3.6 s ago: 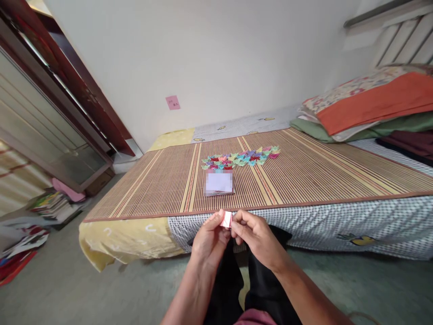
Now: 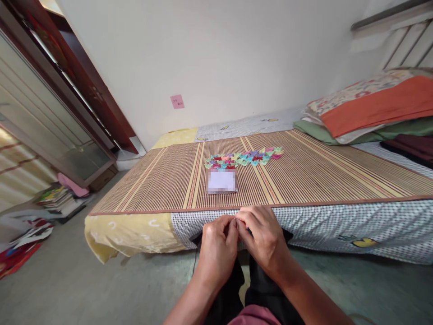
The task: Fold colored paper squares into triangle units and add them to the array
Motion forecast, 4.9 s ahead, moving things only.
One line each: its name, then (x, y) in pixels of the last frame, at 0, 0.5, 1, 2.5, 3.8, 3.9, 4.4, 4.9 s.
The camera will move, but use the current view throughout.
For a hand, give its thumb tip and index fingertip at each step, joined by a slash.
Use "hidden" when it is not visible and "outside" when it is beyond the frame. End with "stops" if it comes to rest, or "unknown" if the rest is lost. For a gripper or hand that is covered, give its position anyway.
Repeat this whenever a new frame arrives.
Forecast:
folded pink paper: (238, 219) (235, 218) (233, 217) (236, 218) (233, 214) (233, 216) (230, 216) (230, 213)
left hand: (237, 221)/(247, 231) (236, 220)/(242, 234) (232, 209)/(235, 218) (245, 219)/(235, 228) (230, 211)/(230, 210) (230, 212)/(233, 213) (227, 216)/(226, 213) (229, 218)/(228, 215)
right hand: (239, 219)/(235, 222) (239, 220)/(236, 225) (235, 219)/(230, 215) (235, 208)/(238, 222) (234, 209)/(237, 216) (234, 209)/(238, 213) (231, 221)/(231, 214) (234, 214)/(232, 220)

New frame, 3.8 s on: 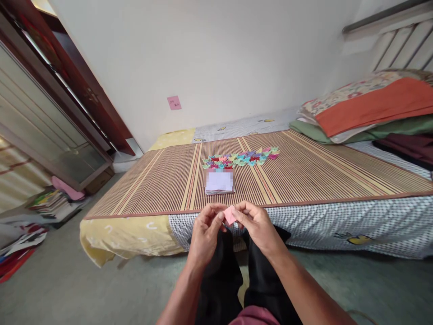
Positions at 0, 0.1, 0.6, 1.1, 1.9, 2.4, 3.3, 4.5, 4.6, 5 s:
folded pink paper: (230, 215) (230, 217) (227, 217) (227, 214) (224, 210) (223, 210) (221, 208) (221, 210) stops
right hand: (231, 210)/(235, 216) (231, 210)/(236, 214) (228, 222)/(228, 216) (231, 215)/(229, 221) (229, 209)/(229, 214) (224, 206)/(227, 215) (222, 207)/(226, 215) (222, 208)/(226, 215) (223, 209)/(228, 220) (224, 211)/(229, 224)

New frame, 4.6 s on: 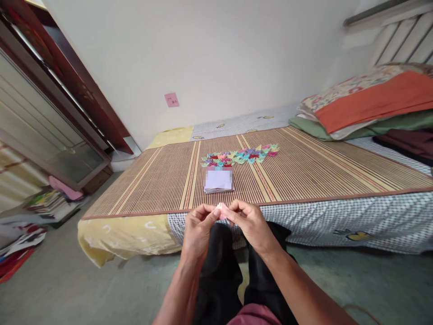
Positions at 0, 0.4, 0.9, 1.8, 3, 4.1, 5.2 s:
left hand: (223, 208)/(221, 215) (222, 208)/(222, 215) (227, 211)/(225, 219) (230, 210)/(225, 214) (224, 212)/(228, 207) (227, 211)/(226, 209) (223, 209)/(219, 207)
right hand: (222, 208)/(228, 219) (223, 210)/(228, 224) (225, 213)/(229, 224) (228, 213)/(230, 212) (234, 218)/(225, 217) (230, 210)/(235, 219) (226, 206)/(232, 211)

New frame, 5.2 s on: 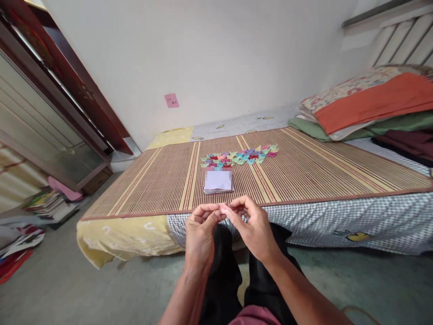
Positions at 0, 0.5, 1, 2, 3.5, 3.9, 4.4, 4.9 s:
folded pink paper: (224, 209) (225, 209) (225, 210) (232, 196) (214, 159) (217, 158) stops
left hand: (222, 210)/(218, 207) (226, 210)/(218, 206) (227, 211)/(226, 218) (231, 195)/(232, 205) (214, 158)/(213, 159) (216, 156)/(216, 159) stops
right hand: (225, 207)/(230, 212) (229, 207)/(234, 220) (226, 210)/(230, 222) (234, 195)/(235, 208) (216, 156)/(214, 158) (219, 153)/(218, 158) (221, 151)/(221, 156) (224, 154)/(220, 156)

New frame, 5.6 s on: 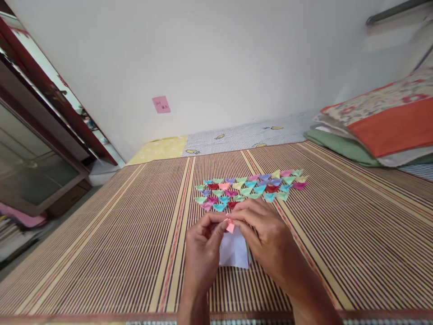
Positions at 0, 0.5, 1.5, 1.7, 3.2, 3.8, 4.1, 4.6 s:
folded pink paper: (231, 225) (232, 222) (230, 223) (227, 219) (222, 224) (228, 225) stops
left hand: (231, 221)/(231, 222) (230, 220)/(233, 219) (226, 219)/(229, 224) (221, 218)/(226, 221) (218, 217)/(216, 221) (228, 222)/(235, 224) stops
right hand: (237, 217)/(227, 222) (234, 217)/(230, 228) (233, 217)/(229, 227) (233, 217)/(228, 225) (228, 219)/(226, 229) (234, 218)/(229, 225) stops

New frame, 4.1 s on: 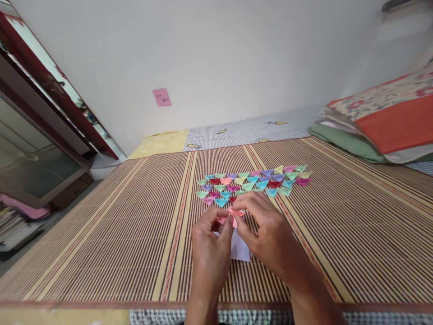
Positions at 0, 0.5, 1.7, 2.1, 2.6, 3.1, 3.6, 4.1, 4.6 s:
left hand: (232, 215)/(237, 218) (230, 216)/(238, 218) (235, 215)/(244, 215) (231, 212)/(238, 213) (232, 215)/(240, 215) (232, 216)/(240, 211) (227, 216)/(232, 217) (215, 197)/(241, 198) (226, 207)/(226, 198)
right hand: (238, 212)/(233, 215) (238, 211)/(235, 218) (248, 208)/(246, 214) (244, 213)/(241, 216) (242, 209)/(237, 216) (237, 212)/(237, 221) (230, 218)/(232, 231) (235, 213)/(232, 221) (237, 214)/(234, 214)

